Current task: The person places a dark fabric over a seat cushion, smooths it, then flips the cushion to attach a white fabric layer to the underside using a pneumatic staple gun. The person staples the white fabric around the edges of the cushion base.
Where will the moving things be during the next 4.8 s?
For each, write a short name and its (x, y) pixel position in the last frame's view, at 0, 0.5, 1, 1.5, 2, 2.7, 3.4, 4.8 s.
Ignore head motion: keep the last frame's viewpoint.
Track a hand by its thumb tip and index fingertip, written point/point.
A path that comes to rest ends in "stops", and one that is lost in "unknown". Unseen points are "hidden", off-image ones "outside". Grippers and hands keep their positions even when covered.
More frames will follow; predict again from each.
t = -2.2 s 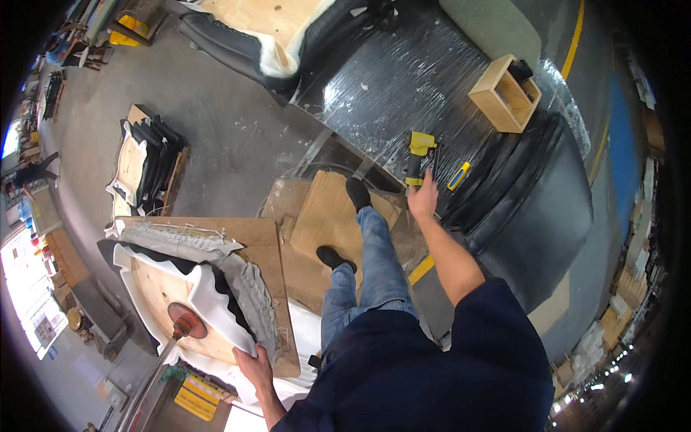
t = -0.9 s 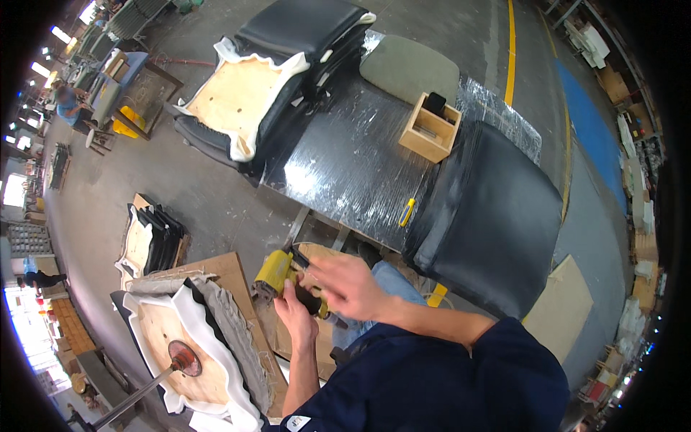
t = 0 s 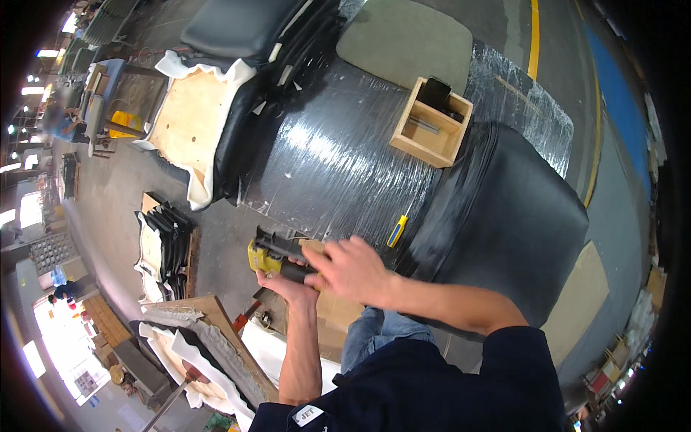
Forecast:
yellow pneumatic staple gun: (281, 260) (260, 303) (277, 323) (295, 304) (294, 329) (263, 371) (259, 374) (239, 419)
strip of metal staples: (423, 125) (423, 125) (423, 125) (453, 119) (274, 356) (246, 402) (240, 404) hidden
left hand: (257, 267)/(283, 252) (247, 297)/(258, 294) (270, 312)/(273, 312) (270, 303)/(296, 300) (262, 332)/(286, 319) (251, 378)/(250, 366) (253, 384)/(247, 370) (245, 413)/(238, 402)
right hand: (317, 278)/(309, 250) (425, 136)/(425, 137) (418, 151)/(419, 152) (454, 116)/(447, 114) (284, 355)/(277, 350) (249, 402)/(242, 398) (242, 405)/(230, 399) (250, 428)/(227, 430)

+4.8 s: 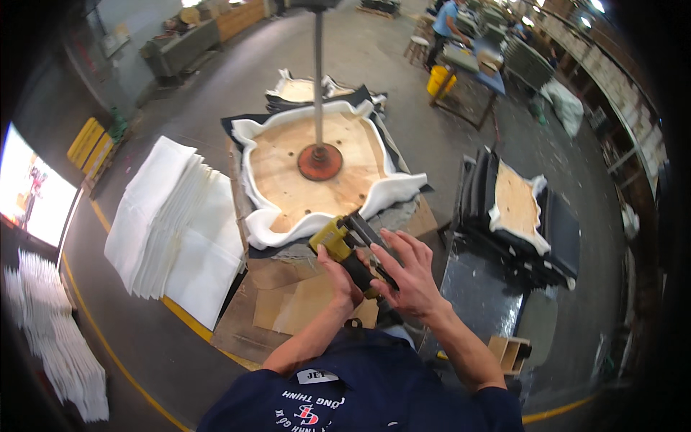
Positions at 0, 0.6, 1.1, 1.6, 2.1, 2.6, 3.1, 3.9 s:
yellow pneumatic staple gun: (348, 251) (447, 236) (417, 236) (407, 230) (408, 219) (392, 205) (391, 197) (419, 224)
left hand: (319, 246)/(354, 245) (437, 267)/(429, 225) (365, 224)/(350, 200) (367, 220)/(356, 210) (368, 214)/(355, 212) (368, 206)/(354, 208) (368, 202)/(354, 205) (371, 202)/(353, 193)
right hand: (378, 281)/(378, 246) (428, 254)/(458, 216) (409, 247)/(408, 220) (400, 241)/(399, 220) (404, 231)/(395, 211) (389, 215)/(383, 207) (388, 208)/(379, 201) (410, 230)/(404, 218)

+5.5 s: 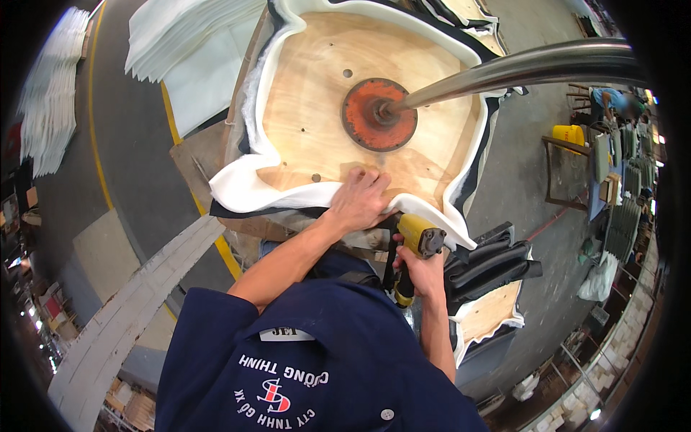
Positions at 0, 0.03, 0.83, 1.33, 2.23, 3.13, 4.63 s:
yellow pneumatic staple gun: (416, 246) (415, 246) (413, 271) (406, 265) (372, 279) (334, 271) (347, 261)
yellow-handled screwdriver: hidden hidden hidden hidden (381, 369) (358, 342) (499, 266)
left hand: (392, 213)/(381, 201) (392, 213)/(381, 202) (383, 215)/(395, 207) (378, 217)/(390, 214) (375, 291)/(380, 245) (328, 281)/(343, 245) (336, 274)/(361, 247)
right hand: (400, 251)/(402, 234) (400, 250)/(401, 234) (400, 269)/(410, 251) (396, 264)/(411, 244) (346, 290)/(390, 273) (352, 333)/(352, 336) (523, 256)/(525, 252)

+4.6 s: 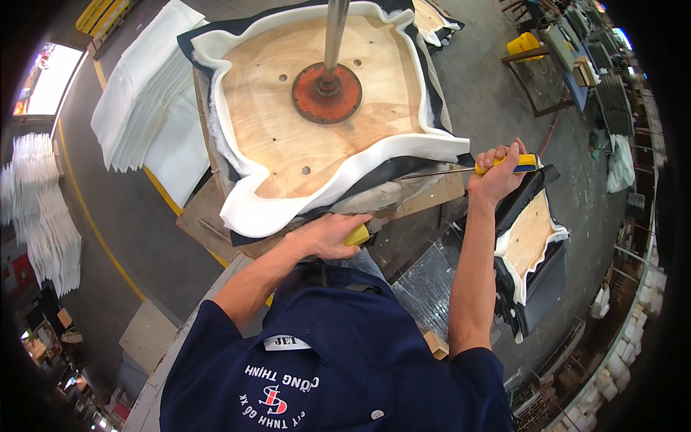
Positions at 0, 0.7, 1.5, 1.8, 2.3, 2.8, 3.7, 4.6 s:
yellow pneumatic staple gun: (360, 234) (359, 235) (354, 236) (353, 238) (357, 239) (356, 240) (355, 240) (339, 235)
yellow-handled screwdriver: (499, 164) (501, 171) (497, 239) (503, 265) (514, 204) (500, 180) (509, 215) (403, 326)
left hand: (355, 250)/(367, 216) (354, 251)/(366, 217) (348, 251)/(364, 219) (347, 253)/(363, 221) (349, 253)/(365, 222) (349, 254)/(366, 224) (348, 255)/(365, 225) (330, 246)/(348, 216)
right hand: (515, 142)/(516, 140) (519, 152)/(517, 149) (502, 230)/(508, 222) (512, 253)/(523, 246) (536, 192)/(544, 177) (519, 164)/(526, 156) (511, 197)/(513, 189) (409, 335)/(402, 325)

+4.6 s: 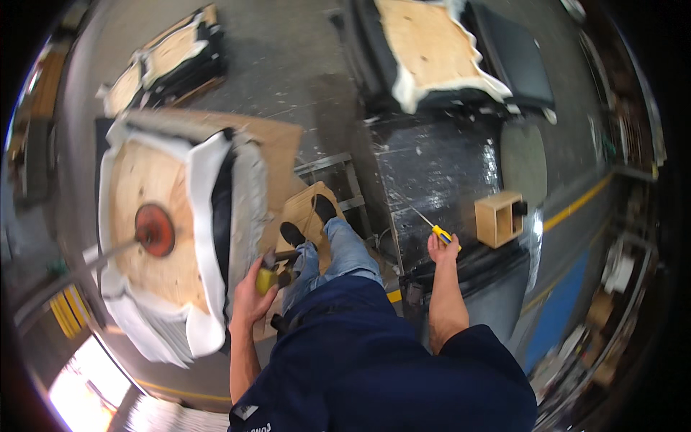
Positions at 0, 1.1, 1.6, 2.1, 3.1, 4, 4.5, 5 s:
yellow pneumatic staple gun: (272, 274) (278, 263) (291, 279) (289, 277) (272, 283) (234, 285) (248, 274) (288, 243)
yellow-handled screwdriver: (443, 235) (428, 246) stops
left hand: (275, 288)/(261, 257) (285, 273)/(265, 248) (293, 294)/(269, 264) (245, 289)/(211, 269) (226, 280)/(214, 284) (224, 272)/(216, 270) (221, 262)/(214, 262) (215, 273)/(199, 259)
right hand: (458, 233)/(445, 232) (354, 223)/(359, 198) (306, 287)/(292, 250) (285, 291)/(278, 257) (269, 298)/(259, 269) (232, 299)/(232, 285) (241, 283)/(239, 274) (281, 257)/(272, 241)

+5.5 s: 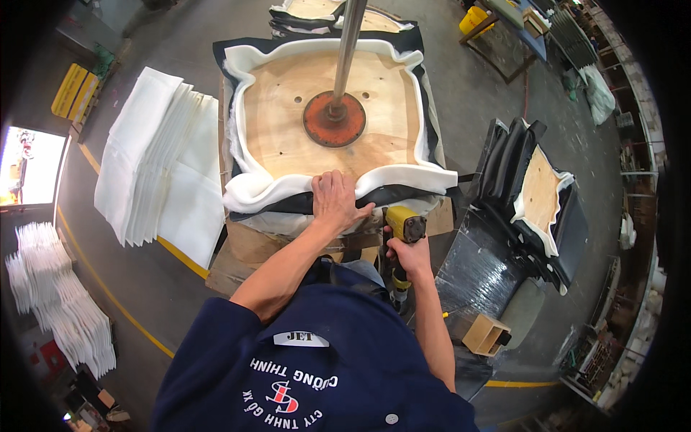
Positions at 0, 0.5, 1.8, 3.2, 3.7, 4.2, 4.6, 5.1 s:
yellow pneumatic staple gun: (403, 234) (399, 219) (406, 226) (393, 209) (406, 214) (398, 207) (394, 206) (391, 207)
left hand: (369, 205)/(351, 185) (368, 201)/(356, 197) (355, 213)/(338, 183) (365, 194)/(352, 194) (364, 204)/(344, 186) (366, 191)/(352, 188) (364, 184)/(349, 184) (366, 185)/(352, 186)
right hand: (390, 243)/(389, 226) (385, 227)/(385, 212) (392, 232)/(392, 214) (380, 221)/(378, 211) (393, 223)/(391, 206) (386, 219)/(383, 205) (381, 216)/(378, 204) (379, 220)/(377, 213)

